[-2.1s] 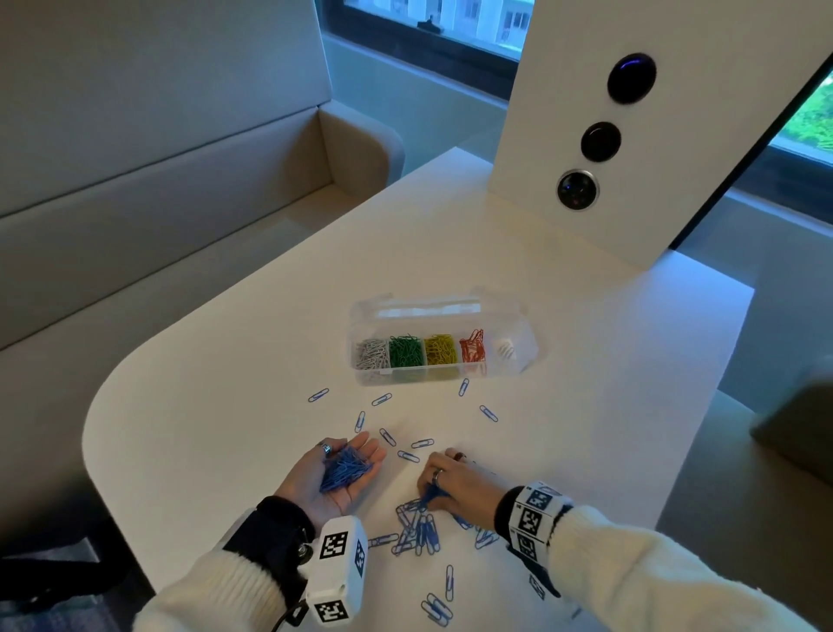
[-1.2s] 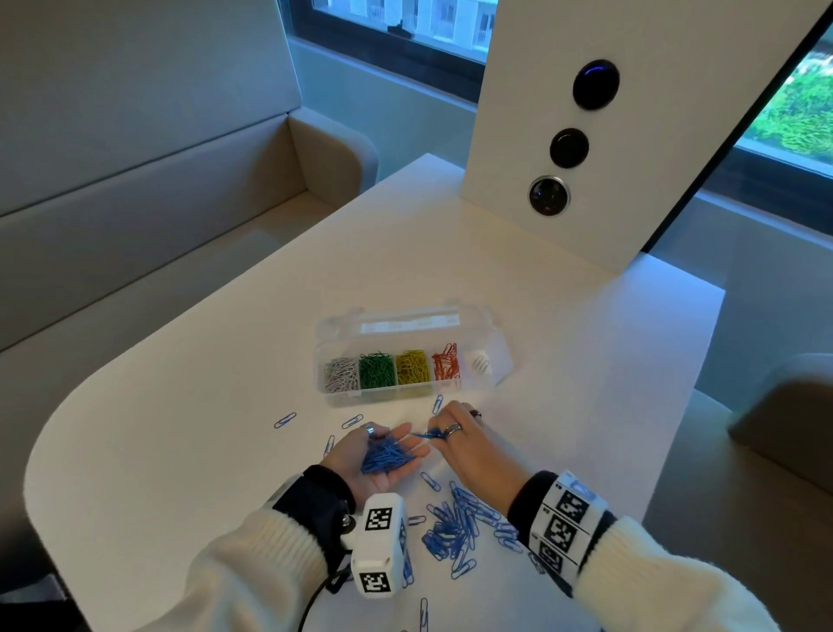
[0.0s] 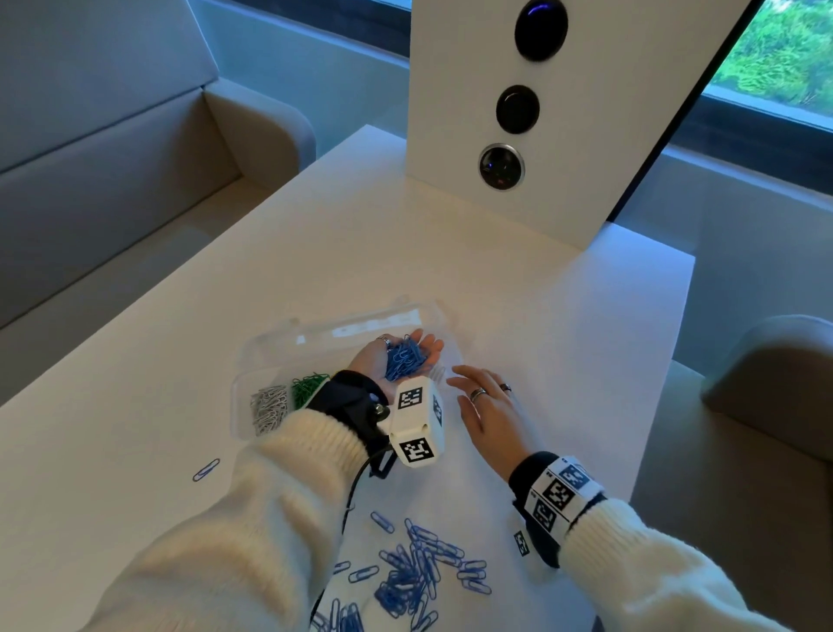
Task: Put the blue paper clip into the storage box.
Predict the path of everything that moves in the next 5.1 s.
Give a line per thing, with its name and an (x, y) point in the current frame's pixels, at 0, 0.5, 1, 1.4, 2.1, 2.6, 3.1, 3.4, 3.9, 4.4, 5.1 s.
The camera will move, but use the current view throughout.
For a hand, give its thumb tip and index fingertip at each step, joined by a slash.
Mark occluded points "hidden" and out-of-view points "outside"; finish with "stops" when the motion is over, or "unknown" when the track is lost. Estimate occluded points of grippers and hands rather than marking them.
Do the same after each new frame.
bunch of blue paper clips: (405, 357) (296, 398) (217, 431) (220, 423) (215, 426) (197, 432) (144, 462) (136, 472) (342, 404) (434, 360) (437, 371)
few silver paper clips: hidden hidden hidden hidden hidden (394, 360) (282, 380) (267, 399) hidden hidden hidden
left hand: (404, 344)/(425, 336) (312, 372)/(318, 355) (217, 413)/(230, 381) (218, 407)/(231, 374) (224, 409)/(235, 381) (193, 418)/(214, 385) (145, 439)/(149, 415) (139, 443)/(150, 412) (337, 379)/(361, 376) (423, 354)/(438, 346) (250, 408)/(276, 410)
right hand: (462, 393)/(449, 386) (450, 387)/(423, 357) (446, 388)/(432, 384) (459, 383)/(441, 381) (517, 379)/(490, 381) (394, 356)/(399, 345) (275, 376)/(275, 375) (254, 385)/(263, 390) (461, 359)/(455, 334) (460, 380)/(455, 347) (475, 432)/(461, 417)

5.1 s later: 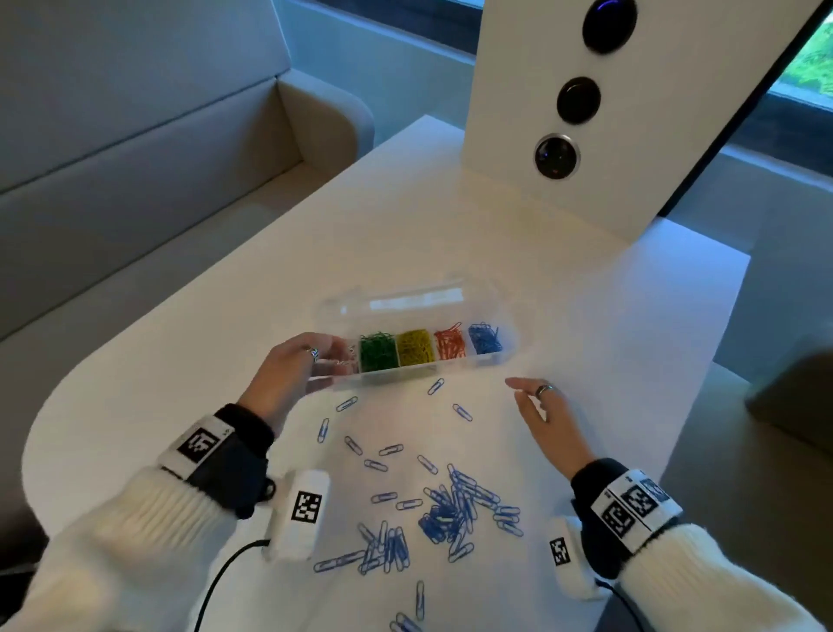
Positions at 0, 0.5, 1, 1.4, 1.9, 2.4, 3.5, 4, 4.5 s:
bunch of blue paper clips: (453, 511) (453, 511) (448, 509) (419, 523) (421, 515) (430, 521) (400, 478) (362, 484) (337, 491)
left hand: (328, 344)/(349, 348) (345, 444)/(315, 408) (299, 601)/(232, 507) (412, 610)/(338, 505) (388, 467)/(357, 409) (401, 514)/(374, 441) (393, 489)/(400, 489) (365, 458)/(393, 456) (340, 467)/(344, 474)
right hand: (517, 392)/(504, 378) (408, 449)/(430, 400) outside/(423, 528) (420, 593)/(465, 477) (444, 509)/(474, 456) (431, 563)/(466, 468) (408, 473)/(402, 466) (362, 476)/(349, 464) (400, 507)/(416, 423)

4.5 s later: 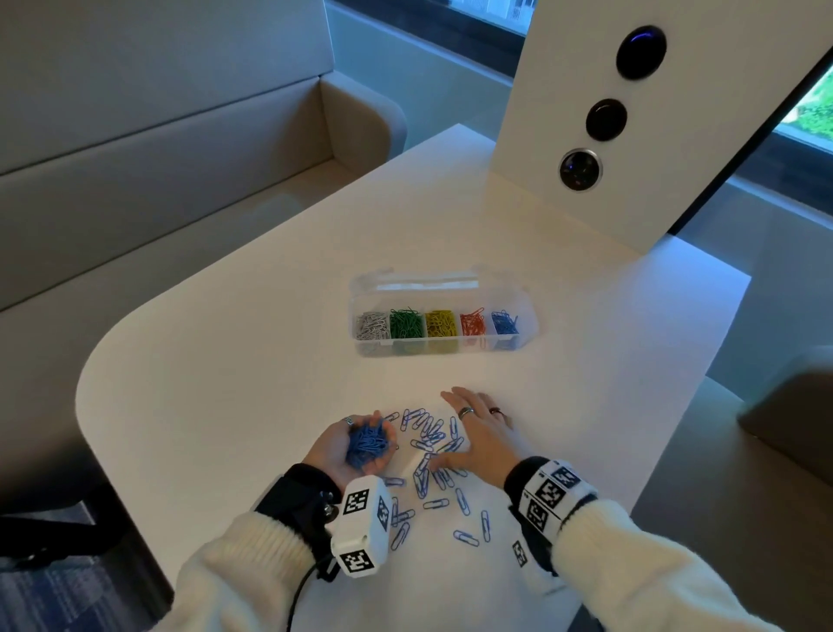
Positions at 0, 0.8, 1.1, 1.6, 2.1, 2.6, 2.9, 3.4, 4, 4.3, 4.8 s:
bunch of blue paper clips: (366, 443) (345, 455) (370, 443) (433, 424) (482, 350) (502, 315) stops
left hand: (372, 420)/(380, 421) (345, 432)/(358, 429) (370, 422)/(391, 417) (455, 402)/(464, 400) (493, 329)/(513, 330) (494, 298)/(506, 298) (508, 274)/(515, 293) (420, 463)/(414, 431) (393, 529)/(399, 496) (390, 521)/(397, 502) (384, 509)/(397, 514)
right hand: (425, 458)/(442, 389) (416, 442)/(414, 439) (450, 420)/(444, 422) (441, 405)/(431, 392) (537, 335)/(534, 311) (544, 341)/(533, 316) (552, 347)/(538, 338) (536, 432)/(528, 432) (475, 523)/(497, 521) (470, 523)/(483, 518) (475, 511)/(490, 526)

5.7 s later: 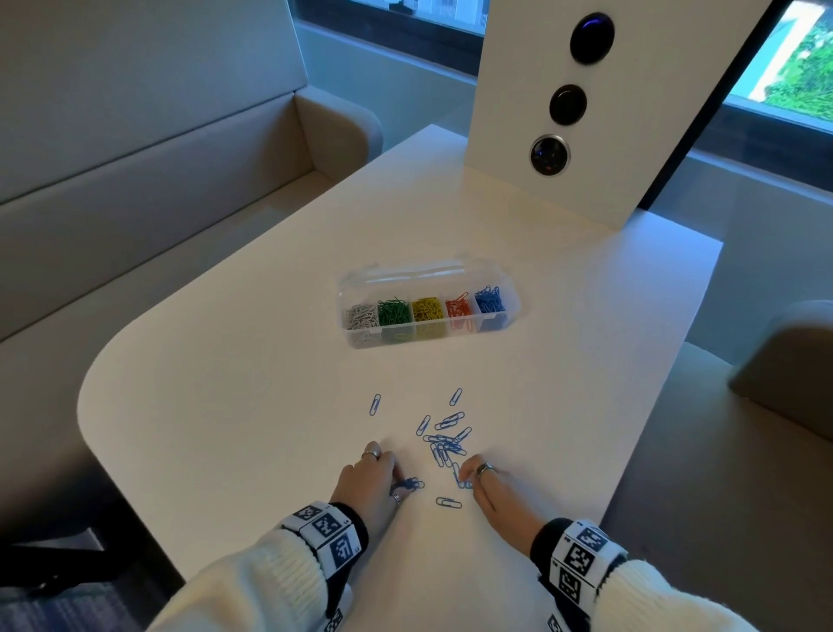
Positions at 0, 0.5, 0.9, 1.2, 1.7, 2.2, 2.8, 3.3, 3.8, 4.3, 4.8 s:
small bunch of blue paper clips: (409, 486) (396, 454) (387, 475) (389, 462) (392, 439) hidden hidden (389, 405) (443, 344) (489, 292) (494, 301)
left hand: (412, 479)/(402, 466) (400, 457)/(393, 457) (400, 462)/(399, 468) (431, 525)/(432, 497) (397, 442)/(399, 435) (374, 382)/(377, 403) (388, 402)/(379, 407) (401, 381)/(393, 388) (454, 349)/(464, 346) (485, 284)/(506, 276) (484, 267)/(482, 282)
right hand: (478, 480)/(459, 482) (459, 460)/(492, 482) (441, 497)/(451, 491) (465, 479)/(472, 489) (499, 412)/(486, 423) (445, 449)/(461, 413) (435, 423)/(446, 416) (453, 429)/(458, 413) (444, 379)/(441, 364) (526, 301)/(527, 284) (519, 323)/(517, 291)

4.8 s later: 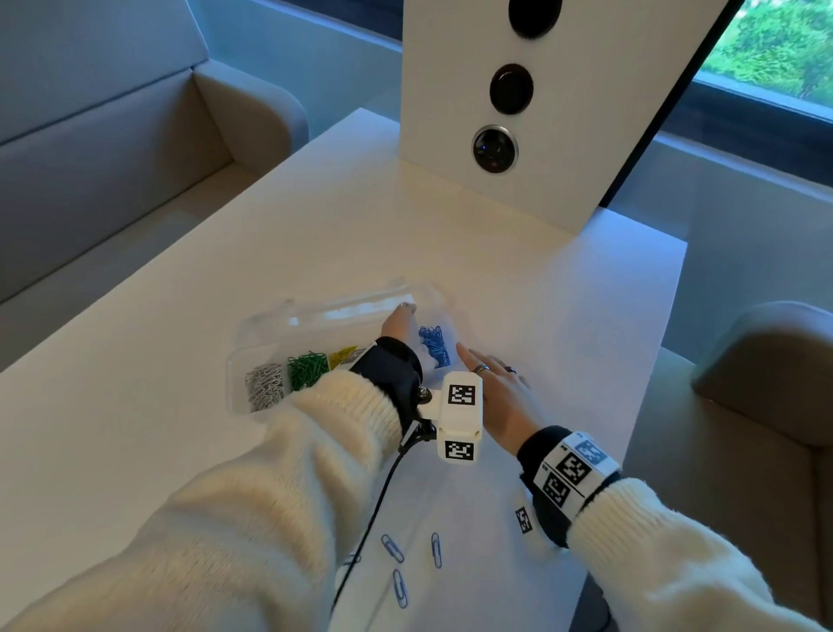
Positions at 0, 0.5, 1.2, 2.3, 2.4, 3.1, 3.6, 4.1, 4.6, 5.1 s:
few blue paper clips: (340, 511) (340, 511) (340, 511) (322, 519) (301, 525) (287, 512) (276, 502) (318, 474) (358, 447) (409, 397)
left hand: (418, 306)/(420, 319) (333, 500)/(343, 482) (319, 537)/(339, 541) (325, 496)/(321, 513) (314, 493)/(310, 505) (343, 514)/(333, 512) (283, 484)/(287, 487) (332, 451)/(332, 440) (361, 432)/(367, 436) (429, 379)/(451, 386)
right hand: (462, 380)/(460, 336) (429, 528)/(436, 524) (444, 559)/(433, 577) (432, 540)/(403, 546) (400, 541)/(403, 542) (396, 504)/(373, 492) (350, 500)/(365, 505) (352, 504)/(365, 511) (379, 452)/(385, 452) (407, 397)/(401, 384)

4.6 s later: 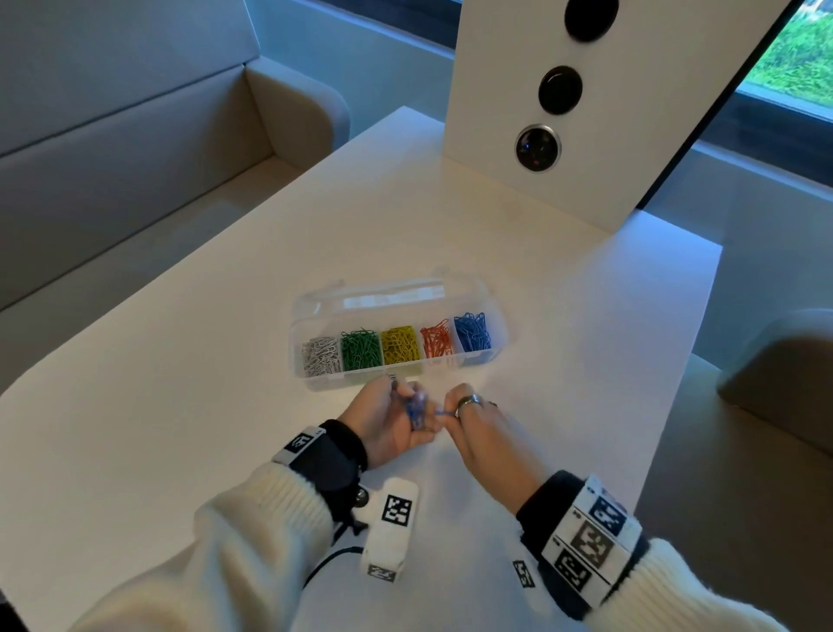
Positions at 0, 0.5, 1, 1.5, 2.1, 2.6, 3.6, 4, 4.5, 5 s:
clear plastic storage box: (398, 335) (398, 335) (398, 335) (398, 335) (400, 335) (405, 349) (389, 474) (395, 487) (406, 484) (411, 491)
few blue paper clips: (415, 410) (461, 369) (474, 327) (474, 331) hidden hidden hidden hidden hidden hidden
left hand: (418, 397)/(425, 400) (480, 354)/(503, 359) (460, 315)/(471, 310) (433, 289)/(445, 303) (293, 313)/(302, 314) (299, 302)/(302, 306) (234, 394)/(272, 427) (263, 482)/(277, 456) (300, 531)/(295, 429) (324, 582)/(324, 429)
right hand: (436, 414)/(440, 417) (467, 364)/(459, 354) (505, 352)/(492, 326) (504, 360)/(489, 335) (479, 304)/(491, 291) (488, 319)/(484, 298) (529, 395)/(503, 389) (513, 443)/(508, 432) (475, 475)/(497, 412) (479, 546)/(494, 413)

